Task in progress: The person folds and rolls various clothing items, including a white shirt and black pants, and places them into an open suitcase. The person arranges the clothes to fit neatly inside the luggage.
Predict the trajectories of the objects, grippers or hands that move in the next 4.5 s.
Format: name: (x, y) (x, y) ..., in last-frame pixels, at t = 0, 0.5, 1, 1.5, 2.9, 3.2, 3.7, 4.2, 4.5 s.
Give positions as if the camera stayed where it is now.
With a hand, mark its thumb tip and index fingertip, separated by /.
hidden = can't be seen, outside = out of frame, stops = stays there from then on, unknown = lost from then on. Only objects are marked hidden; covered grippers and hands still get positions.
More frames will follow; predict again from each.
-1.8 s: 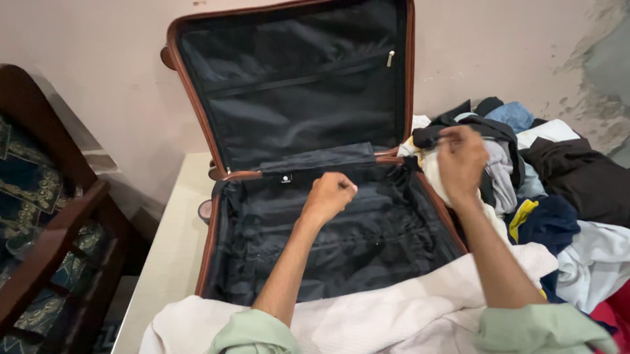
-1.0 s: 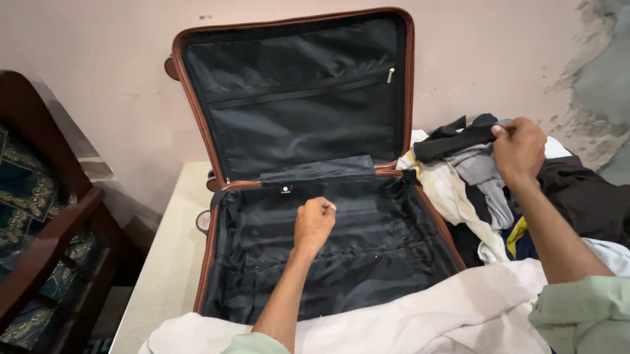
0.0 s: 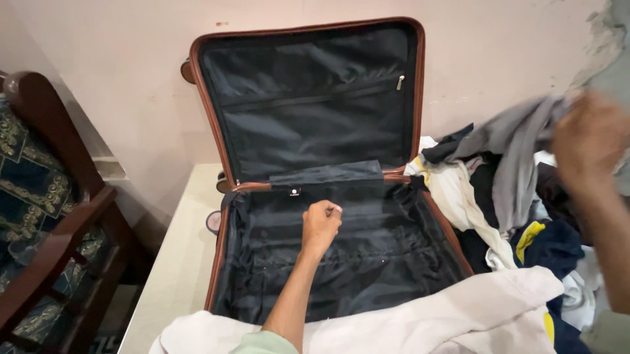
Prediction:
black shirt with grey sleeves: (502, 152) (473, 178) (449, 181) (446, 174) (400, 216) (346, 251) (334, 251) (330, 249) (340, 229)
left hand: (338, 208)/(340, 209) (370, 220)/(362, 186) (369, 212)/(366, 191) (317, 181)/(312, 165) (308, 188)/(327, 196) (288, 183)/(308, 179) (271, 188)/(279, 197) (299, 198)/(301, 202) (292, 188)/(295, 178)
right hand: (579, 109)/(580, 111) (403, 158)/(406, 164) (436, 181)/(432, 169) (478, 171)/(504, 150) (341, 137)/(334, 127) (335, 170)/(327, 147) (371, 166)/(369, 156) (342, 229)/(355, 216) (368, 197)/(364, 193)

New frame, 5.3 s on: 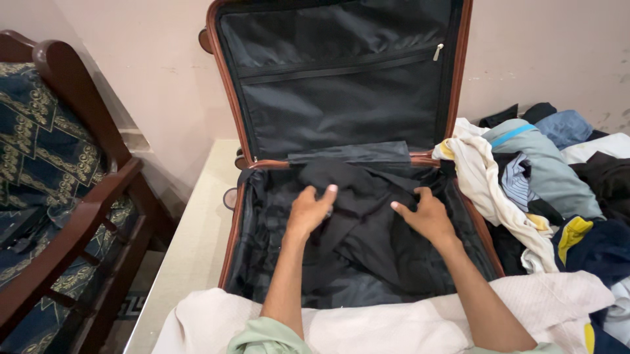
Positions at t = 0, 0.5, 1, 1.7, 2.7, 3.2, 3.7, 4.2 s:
black shirt with grey sleeves: (359, 221) (378, 232) (391, 195) (350, 221) (372, 214) (361, 226) (365, 217) (364, 221)
left hand: (332, 191)/(323, 201) (368, 216)/(377, 197) (256, 162)/(248, 151) (333, 219)/(314, 187) (276, 175)/(268, 158) (300, 178)/(294, 183) (276, 175)/(274, 166) (312, 181)/(311, 177)
right hand: (396, 207)/(419, 192) (393, 212)/(394, 194) (465, 174)/(473, 158) (416, 258)/(418, 249) (452, 189)/(452, 178) (387, 214)/(390, 207) (432, 178)/(442, 171) (401, 194)/(409, 180)

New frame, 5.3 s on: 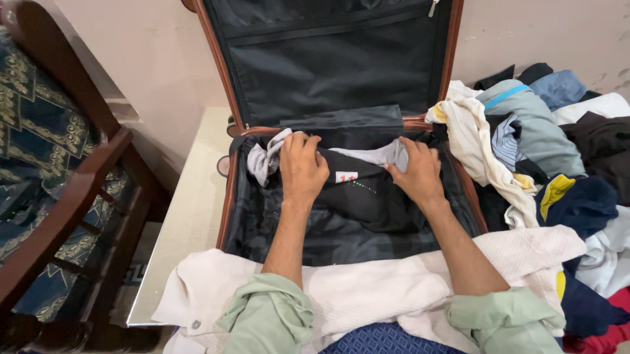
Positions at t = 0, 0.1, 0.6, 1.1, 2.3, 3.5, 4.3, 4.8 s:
black shirt with grey sleeves: (354, 187) (355, 187) (361, 175) (353, 161) (376, 151) (362, 150) (338, 178) (325, 184)
left hand: (318, 153)/(318, 138) (325, 159)/(322, 136) (316, 156)/(317, 147) (275, 142)/(274, 130) (307, 145)/(310, 138) (273, 115)/(266, 105) (273, 94)/(263, 72) (309, 220)/(310, 215)
right hand: (389, 167)/(402, 139) (389, 164)/(398, 147) (419, 131)/(410, 124) (450, 121)/(455, 102) (480, 103)/(487, 96) (476, 102)/(462, 82) (446, 93)/(448, 67) (361, 215)/(378, 218)

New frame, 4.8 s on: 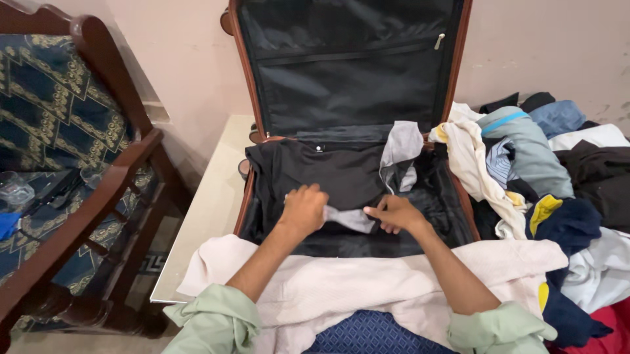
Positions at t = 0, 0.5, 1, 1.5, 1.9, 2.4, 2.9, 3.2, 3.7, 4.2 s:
black shirt with grey sleeves: (335, 179) (330, 187) (342, 186) (357, 190) (352, 193) (355, 196) (353, 187) (340, 177) (333, 185) (331, 187)
left hand: (319, 208)/(320, 204) (359, 201)/(347, 187) (302, 198)/(301, 185) (315, 184)/(314, 177) (304, 172)/(293, 174) (344, 185)/(337, 180) (273, 148)/(280, 132) (250, 135)/(256, 121) (442, 230)/(454, 228) (440, 291)/(461, 284)
right hand: (365, 209)/(380, 215) (387, 183)/(376, 172) (423, 179)/(420, 162) (367, 211)/(358, 190) (410, 188)/(397, 173) (372, 191)/(369, 183) (374, 209)/(378, 189) (402, 178)/(407, 168) (390, 192)/(392, 177) (382, 189)/(385, 175)

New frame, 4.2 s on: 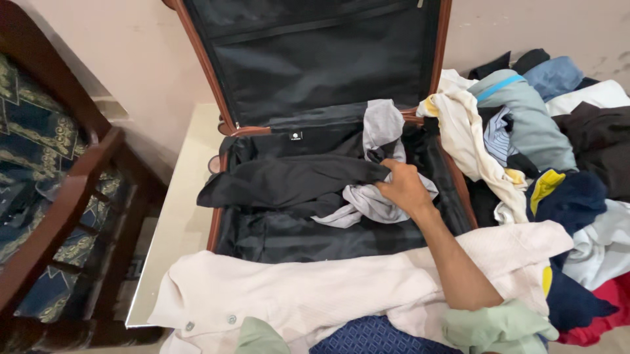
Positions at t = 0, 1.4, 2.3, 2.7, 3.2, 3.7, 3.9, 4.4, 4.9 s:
black shirt with grey sleeves: (320, 182) (323, 169) (322, 162) (324, 164) (321, 171) (341, 168) (349, 174) (359, 199) (360, 211)
left hand: outside (289, 132)/(299, 133) (302, 149)/(308, 130) (337, 172)/(334, 163) (352, 154)/(352, 158) (310, 157)/(311, 141) (329, 185)/(316, 170) (342, 178)/(347, 178) (347, 197)/(356, 169)
right hand: (377, 180)/(380, 164) (367, 206)/(365, 160) (390, 149)/(393, 131) (387, 157)/(395, 151) (367, 174)/(357, 162) (430, 140)/(423, 127) (425, 140)/(438, 130) (385, 179)/(405, 149) (394, 213)/(368, 187)

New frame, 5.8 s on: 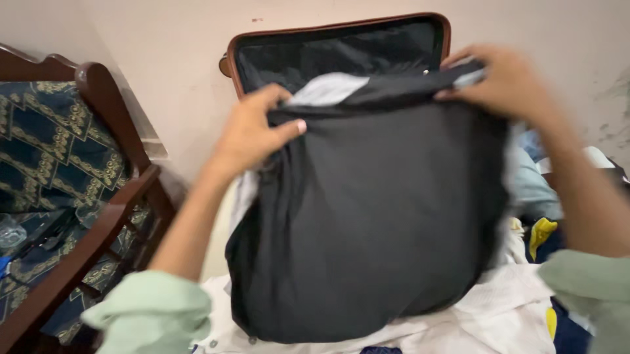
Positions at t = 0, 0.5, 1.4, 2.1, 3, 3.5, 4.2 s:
black shirt with grey sleeves: (369, 206) (349, 232) (351, 222) (346, 218) (351, 224) (351, 261) (362, 271)
left hand: (302, 127)/(291, 105) (296, 234)/(272, 234) (300, 223)/(299, 213) (315, 262)/(313, 244) (311, 245)/(312, 237) (279, 340)/(288, 333) (332, 231)/(329, 213)
right hand: (443, 98)/(449, 66) (394, 216)/(405, 220) (409, 208)/(414, 199) (387, 258)/(371, 233) (421, 211)/(412, 210) (481, 297)/(479, 301) (416, 235)/(431, 213)

